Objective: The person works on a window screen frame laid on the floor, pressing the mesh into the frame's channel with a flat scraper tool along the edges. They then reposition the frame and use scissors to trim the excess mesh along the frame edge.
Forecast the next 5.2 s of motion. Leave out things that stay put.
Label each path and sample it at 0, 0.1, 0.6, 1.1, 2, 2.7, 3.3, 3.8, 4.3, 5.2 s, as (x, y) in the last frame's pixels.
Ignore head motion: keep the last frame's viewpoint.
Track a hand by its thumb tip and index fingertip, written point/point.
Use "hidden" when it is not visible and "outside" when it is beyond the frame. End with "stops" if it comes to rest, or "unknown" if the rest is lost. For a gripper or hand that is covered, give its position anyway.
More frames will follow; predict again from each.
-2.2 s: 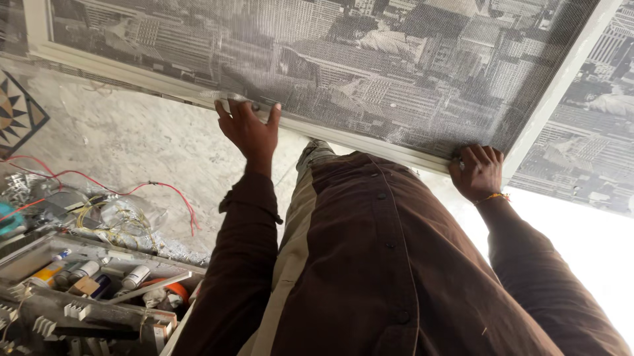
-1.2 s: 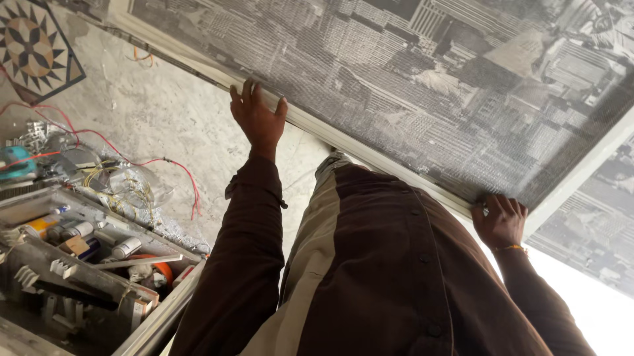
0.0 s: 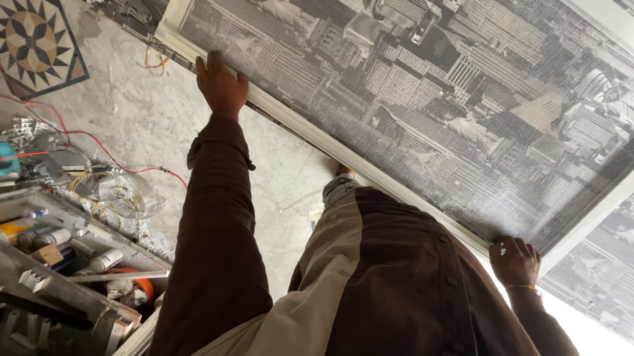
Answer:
white window screen frame with mesh: (431, 84) (436, 82) (396, 63) (407, 74) (394, 51) (425, 52) (418, 43) stops
flat metal scraper: hidden hidden hidden hidden hidden outside outside (283, 50) (467, 145) (509, 220)
left hand: (242, 70)/(216, 43) (238, 67)/(210, 40) (224, 53)/(176, 28) (214, 56)/(177, 31) (263, 95)/(221, 77) (173, 11)/outside outside outside (453, 129)/(442, 135) (500, 204)/(488, 201)
right hand: (496, 241)/(497, 241) (497, 242)/(498, 241) (490, 246)/(491, 243) (542, 270)/(539, 265) (526, 241)/(537, 237) (537, 242)/(566, 240) (470, 278)/(509, 283) (429, 287)/(465, 301) (426, 305)/(447, 316) (490, 246)/(515, 243)

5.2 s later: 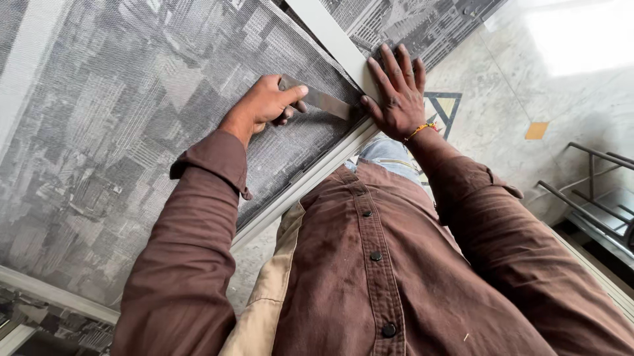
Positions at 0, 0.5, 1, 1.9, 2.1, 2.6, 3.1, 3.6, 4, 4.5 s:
flat metal scraper: (315, 98) (326, 95) (336, 89) (315, 108) (313, 111) (275, 134) (280, 72) (327, 90) (330, 89) (332, 86)
left hand: (304, 88)/(303, 93) (317, 86)/(317, 89) (330, 80)/(327, 85) (312, 102)/(306, 107) (309, 106)/(301, 110) (281, 148)/(288, 116) (313, 130)/(304, 117) (335, 136)/(332, 136) stops
right hand: (364, 98)/(372, 59) (376, 95)/(374, 66) (376, 94)/(374, 66) (375, 93)/(374, 63) (376, 93)/(374, 65) (378, 97)/(371, 63) (328, 53)/(318, 64) (336, 60)/(337, 57) (339, 62)/(340, 59) (341, 61)/(343, 57)

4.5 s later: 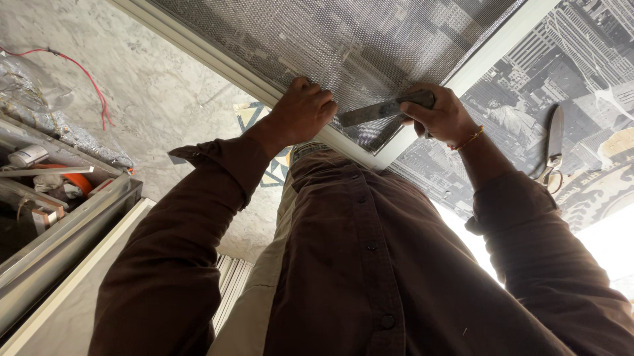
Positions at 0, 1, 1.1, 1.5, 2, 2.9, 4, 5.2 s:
flat metal scraper: (386, 109) (372, 99) (372, 98) (366, 102) (382, 119) (344, 73) (347, 115) (307, 31)
left hand: (327, 115)/(326, 110) (331, 120)/(326, 115) (331, 117)/(326, 115) (333, 109)/(331, 106) (312, 100)/(302, 77) (263, 70)/(212, 61) (259, 68)/(210, 60) (210, 24)/(161, 7)
right hand: (403, 108)/(403, 107) (379, 94)/(383, 93) (380, 93)/(384, 93) (369, 103)/(373, 102) (384, 121)/(386, 119) (354, 67)/(360, 68) (346, 117)/(355, 113) (319, 27)/(330, 24)

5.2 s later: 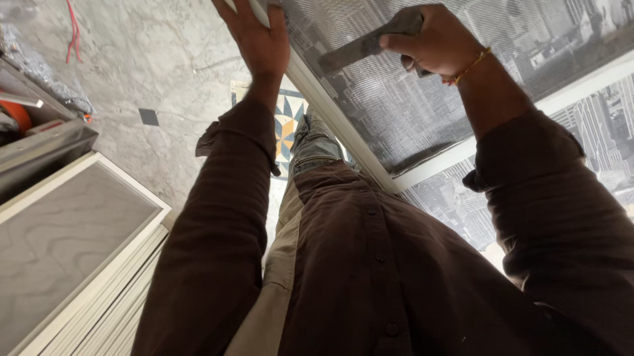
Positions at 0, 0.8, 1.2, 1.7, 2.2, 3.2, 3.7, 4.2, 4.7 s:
flat metal scraper: (371, 44) (349, 70) (354, 86) (371, 96) (389, 119) outside outside outside (324, 7)
left hand: (272, 2)/outside (275, 12)/outside (274, 8)/outside (274, 1)/outside (268, 6)/outside outside outside outside outside
right hand: (386, 44)/(393, 44) (343, 76)/(346, 72) (361, 90)/(367, 86) (374, 107)/(376, 102) (395, 125)/(397, 120) outside outside outside (326, 15)/(336, 21)

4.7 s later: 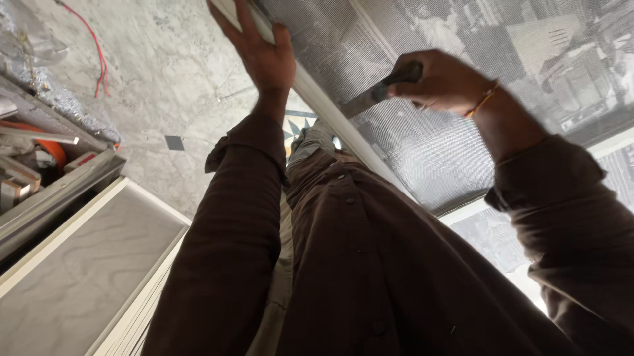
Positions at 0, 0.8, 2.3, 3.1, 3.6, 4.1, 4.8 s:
flat metal scraper: (380, 91) (400, 129) outside outside outside outside (328, 41)
left hand: (275, 21)/outside (273, 22)/outside outside outside (252, 40)/outside (272, 49)/(255, 14) (274, 57)/(263, 22)
right hand: (383, 99)/(390, 101) (405, 138)/(409, 140) outside outside outside (317, 5)/(330, 8) (332, 45)/(341, 49)

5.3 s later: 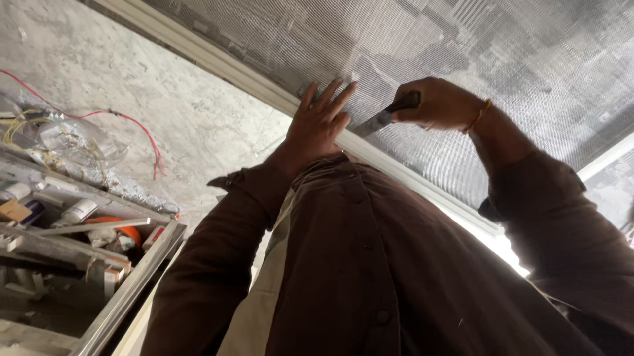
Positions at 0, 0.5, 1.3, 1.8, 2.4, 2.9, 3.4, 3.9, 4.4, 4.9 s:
flat metal scraper: (385, 117) (396, 141) (264, 6) (236, 27) (255, 47) (269, 65) (285, 65) (299, 67) (330, 86) (403, 123)
left hand: (356, 137)/(336, 126) (355, 139)/(335, 125) (240, 86)/(218, 38) (242, 88)/(219, 46) (257, 82)/(237, 62) (261, 79)/(249, 69) (272, 86)/(261, 69) (271, 92)/(269, 73) (281, 95)/(275, 81) (290, 107)/(285, 83)
right hand: (388, 121)/(393, 118) (396, 145)/(407, 139) outside/(283, 3) (233, 34)/(245, 20) (252, 55)/(260, 40) (270, 70)/(278, 54) (290, 65)/(301, 59) (304, 70)/(309, 63) (335, 87)/(342, 85) (408, 124)/(412, 121)

